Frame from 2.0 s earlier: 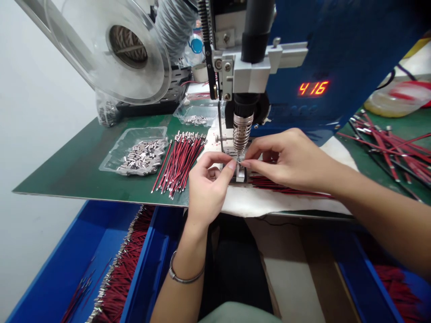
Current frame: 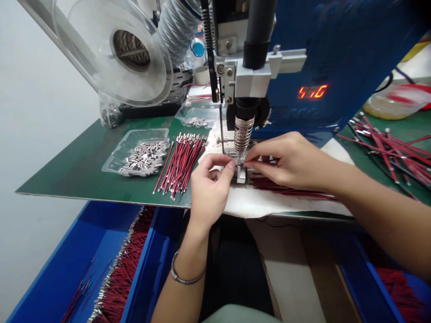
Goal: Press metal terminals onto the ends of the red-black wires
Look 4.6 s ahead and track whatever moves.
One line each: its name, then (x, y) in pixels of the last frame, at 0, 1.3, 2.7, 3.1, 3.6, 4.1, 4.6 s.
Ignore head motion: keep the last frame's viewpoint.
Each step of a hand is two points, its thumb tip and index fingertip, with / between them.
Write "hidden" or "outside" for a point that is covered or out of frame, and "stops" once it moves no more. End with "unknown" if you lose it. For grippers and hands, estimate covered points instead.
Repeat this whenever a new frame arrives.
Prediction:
left hand: (236, 161)/(232, 163) (229, 169)/(223, 177) (234, 158)/(228, 173) (240, 160)/(227, 174) (240, 159)/(227, 176) (241, 160)/(227, 176) (234, 160)/(225, 178)

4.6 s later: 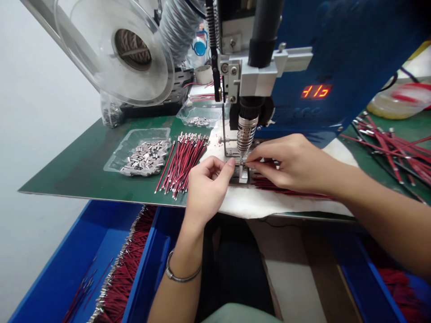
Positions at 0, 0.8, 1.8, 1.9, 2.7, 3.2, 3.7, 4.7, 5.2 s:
red-black wire: (259, 161) (260, 162) (259, 162) (259, 162) (259, 161) (258, 161) (248, 169) (250, 171) (250, 172)
small metal terminal: (240, 163) (240, 164) (239, 164) (239, 165) (239, 164) (239, 164) (239, 172) (240, 175) (240, 177)
left hand: (237, 160)/(228, 178) (232, 160)/(224, 179) (236, 162)/(224, 180) (236, 162)/(223, 180) (235, 161)/(224, 181) (231, 158)/(221, 181) (226, 157)/(219, 182) stops
right hand: (251, 165)/(246, 170) (250, 164)/(246, 170) (250, 165)/(248, 172) (250, 164)/(248, 172) (251, 165)/(247, 173) (250, 164)/(248, 173) (254, 170)/(250, 177) stops

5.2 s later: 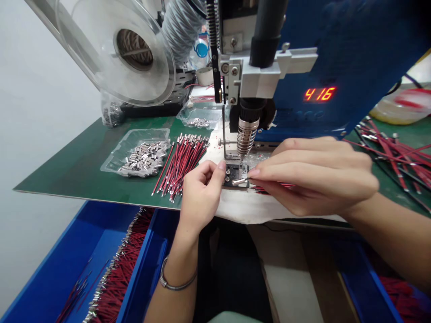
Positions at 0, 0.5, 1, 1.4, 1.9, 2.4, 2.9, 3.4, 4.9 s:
red-black wire: (250, 177) (259, 183) (240, 188) (172, 169) hidden hidden hidden hidden hidden
small metal terminal: (239, 181) (242, 186) (225, 171) hidden hidden hidden hidden hidden hidden
red-black wire: hidden hidden hidden hidden hidden hidden (277, 170) (254, 170) (249, 166)
left hand: (227, 161)/(219, 188) (237, 174)/(241, 179) (255, 201)/(259, 211) (177, 171)/(172, 187) (180, 153)/(168, 168) (149, 142)/(146, 144) (159, 153)/(156, 153) (160, 151)/(156, 154) (233, 159)/(234, 163)
right hand: (252, 176)/(251, 184) (252, 184)/(260, 188) (252, 207)/(254, 201) (248, 189)/(262, 198) (248, 184)/(263, 195) (250, 186)/(266, 199) (259, 173)/(273, 183) (264, 177)/(266, 179) (248, 168)/(256, 174)

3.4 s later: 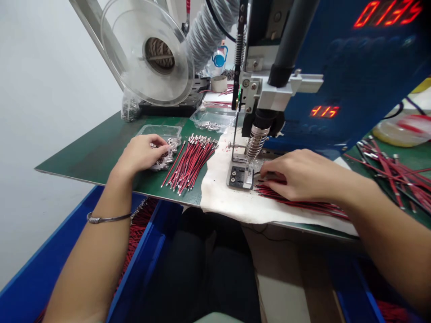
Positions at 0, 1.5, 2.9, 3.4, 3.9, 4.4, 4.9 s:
left hand: (172, 147)/(168, 150) (241, 160)/(242, 164) (248, 158)/(235, 163) (247, 159)/(242, 161) stops
right hand: (268, 181)/(269, 183) (254, 170)/(261, 176) (256, 171)/(254, 178) (256, 171)/(252, 175) (257, 171)/(255, 178) (258, 170)/(250, 175) (259, 171)/(251, 176)

